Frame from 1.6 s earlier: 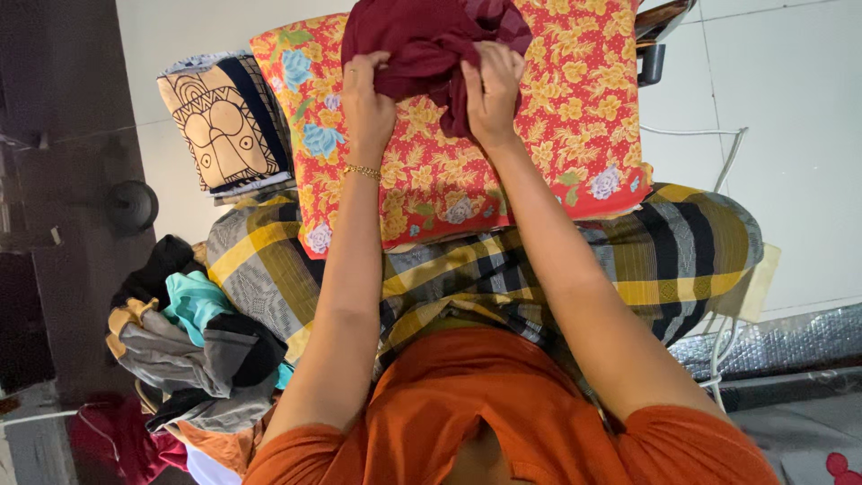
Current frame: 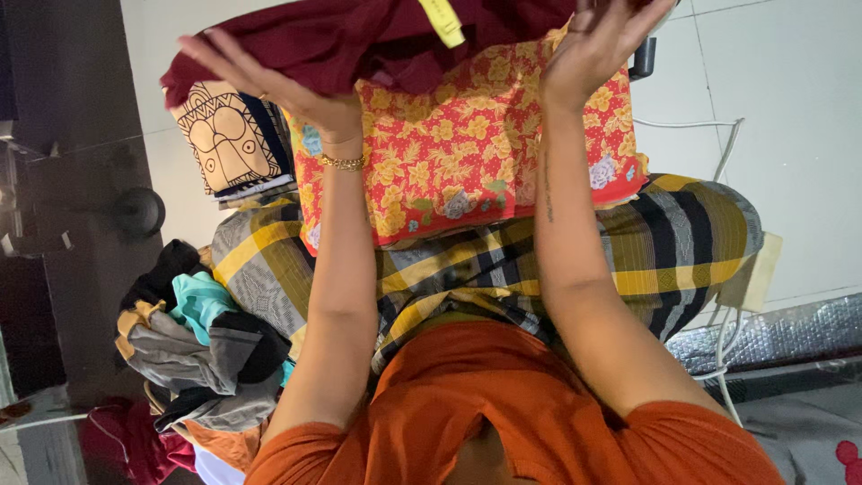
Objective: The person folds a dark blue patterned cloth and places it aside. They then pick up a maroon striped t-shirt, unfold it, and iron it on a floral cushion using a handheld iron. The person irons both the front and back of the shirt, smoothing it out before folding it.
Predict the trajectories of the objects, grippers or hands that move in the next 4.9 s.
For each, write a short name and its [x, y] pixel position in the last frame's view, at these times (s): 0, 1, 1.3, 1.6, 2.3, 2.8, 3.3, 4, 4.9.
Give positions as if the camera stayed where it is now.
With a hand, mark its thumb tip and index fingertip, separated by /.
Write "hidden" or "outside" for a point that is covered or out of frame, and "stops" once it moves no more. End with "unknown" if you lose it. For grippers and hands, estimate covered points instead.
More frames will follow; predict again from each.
maroon striped t-shirt: [391, 38] [424, 50] [438, 45] [436, 51] [451, 49] [444, 62] [448, 85] [443, 86] [450, 89]
left hand: [299, 54]/[212, 33] [364, 79]/[377, 63] [339, 56]/[333, 25] [389, 62]/[344, 35] [426, 66]/[414, 81] [377, 47]/[360, 31] [383, 77]/[361, 49] [425, 133]/[398, 70] [435, 81]/[428, 50]
right hand: outside [542, 8]/[545, 6] outside [524, 32]/outside [492, 60]/[484, 15] outside [547, 54]/[546, 41] [494, 112]/[485, 106] [468, 69]/[472, 57]

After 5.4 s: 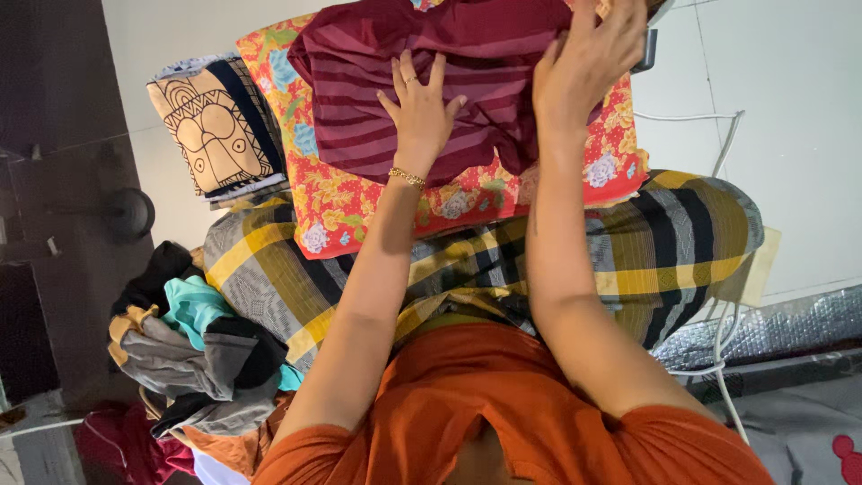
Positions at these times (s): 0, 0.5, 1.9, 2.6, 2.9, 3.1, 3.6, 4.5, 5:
maroon striped t-shirt: [451, 81] [446, 84] [444, 130] [450, 127] [448, 126] [447, 126] [444, 134] [442, 129] [456, 115]
left hand: [462, 100]/[437, 52] [421, 84]/[422, 77] [425, 145]/[411, 156] [444, 33]/[441, 30] [460, 42]/[446, 52] [460, 54]/[447, 68] [463, 73]/[451, 60] [431, 35]/[423, 21] [427, 8]/outside
right hand: [565, 40]/outside [468, 106]/[482, 77] [476, 128]/[469, 129] [469, 44]/[484, 47] [471, 28]/[485, 40] [475, 20]/[488, 44] [504, 11]/[487, 41] [538, 24]/outside outside

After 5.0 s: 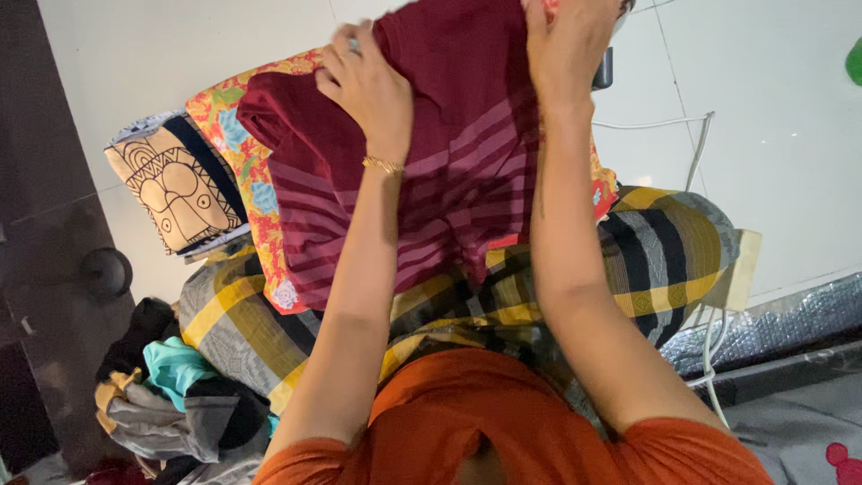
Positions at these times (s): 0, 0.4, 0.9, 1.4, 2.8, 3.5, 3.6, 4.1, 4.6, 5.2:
maroon striped t-shirt: [424, 151] [427, 151] [422, 156] [425, 156] [426, 147] [426, 148] [428, 145] [428, 141] [443, 138] [445, 132]
left hand: [384, 53]/[365, 25] [407, 66]/[392, 39] [436, 67]/[410, 29] [426, 95]/[415, 44] [366, 86]/[364, 54] [342, 93]/[319, 81] [319, 73]/[301, 55] [282, 90]/[245, 84] [289, 106]/[255, 91] [308, 87]/[292, 93]
right hand: outside [494, 73]/[526, 45] [536, 93]/[558, 54] [462, 55]/[471, 30] [433, 63]/[423, 13] [404, 72]/[394, 63] [404, 84]/[404, 68] [364, 57]/[373, 48] [321, 81]/[329, 49] [374, 34]/[392, 33]

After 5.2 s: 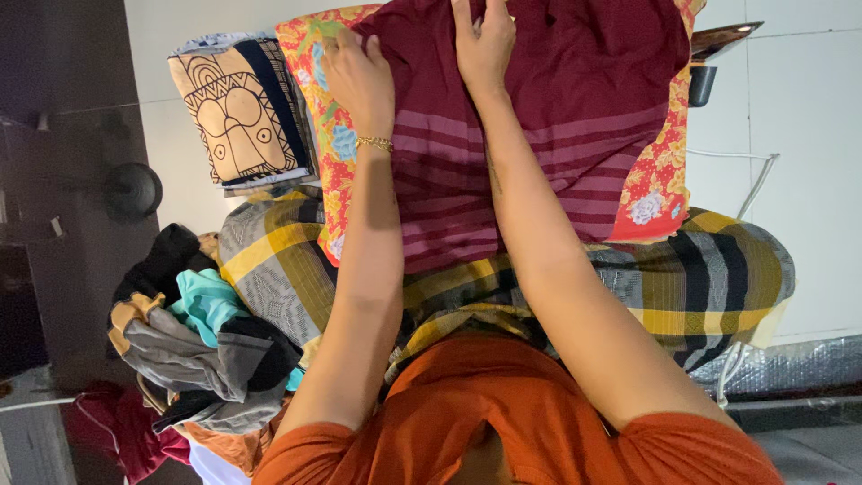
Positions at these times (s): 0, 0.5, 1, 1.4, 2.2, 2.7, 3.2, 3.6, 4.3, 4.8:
maroon striped t-shirt: [505, 113] [489, 113] [484, 113] [486, 112] [480, 108] [483, 105] [482, 104] [484, 104] [473, 109] [476, 108]
left hand: [376, 36]/[358, 39] [274, 37]/[257, 8] [425, 64]/[390, 27] [420, 63]/[388, 27] [412, 66]/[389, 40] [409, 72]/[402, 63] [387, 101]/[379, 71] [374, 108]/[349, 80] [364, 105]/[358, 92] [470, 82]/[458, 49]
right hand: outside [418, 9]/outside [435, 44]/[435, 37] [430, 90]/[430, 53] [434, 93]/[433, 70] [423, 106]/[433, 88] [429, 111]/[432, 92] [430, 111]/[433, 93] [506, 34]/[511, 23] unknown

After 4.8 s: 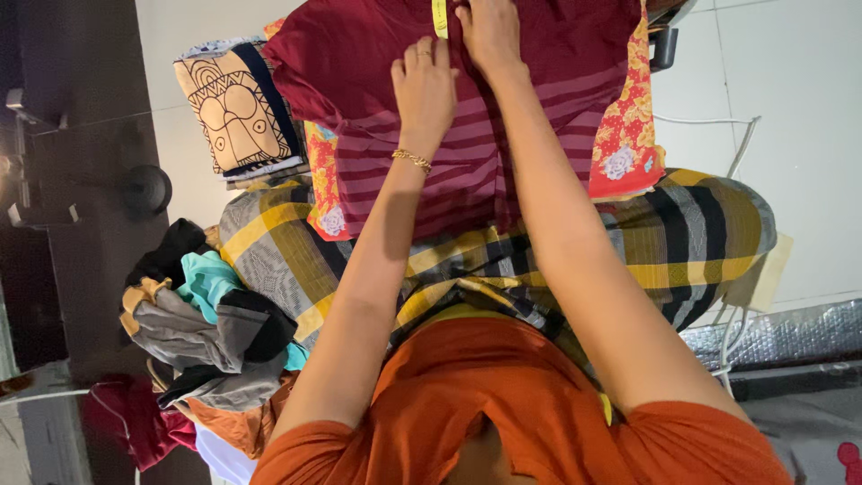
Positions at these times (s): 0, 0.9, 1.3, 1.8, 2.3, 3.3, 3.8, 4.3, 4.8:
maroon striped t-shirt: [461, 97] [456, 102] [454, 101] [459, 108] [455, 105] [455, 117] [462, 108] [460, 118] [463, 121]
left hand: [453, 71]/[438, 39] [459, 78]/[446, 52] [494, 113]/[482, 99] [481, 199]/[499, 150] [490, 194]/[496, 156] [516, 10]/outside outside [523, 22]/outside [510, 37]/[484, 20]

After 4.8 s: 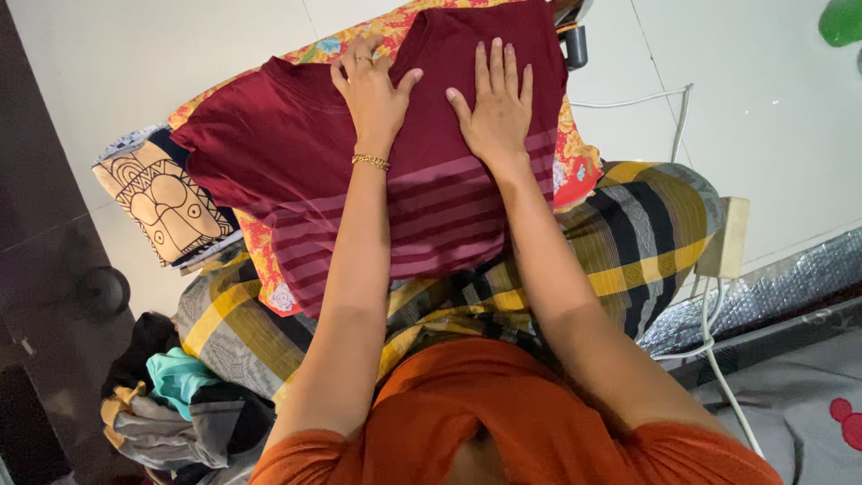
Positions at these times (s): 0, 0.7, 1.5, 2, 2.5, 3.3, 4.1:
handheld electric iron: [572, 28] [572, 28] [572, 31] [586, 29] [578, 22] [541, 54] [535, 59]
left hand: [421, 76]/[394, 66] [517, 74]/[499, 28] [513, 60]/[484, 19] [514, 62]/[485, 22] [426, 35]/[406, 4] [369, 44]/[364, 47] [371, 44]/[366, 45]
right hand: [449, 92]/[481, 45] [533, 73]/[552, 44] [554, 64]/[580, 58] [579, 34]/[599, 37] [575, 3]/outside [502, 40]/outside [499, 37]/[526, 7]

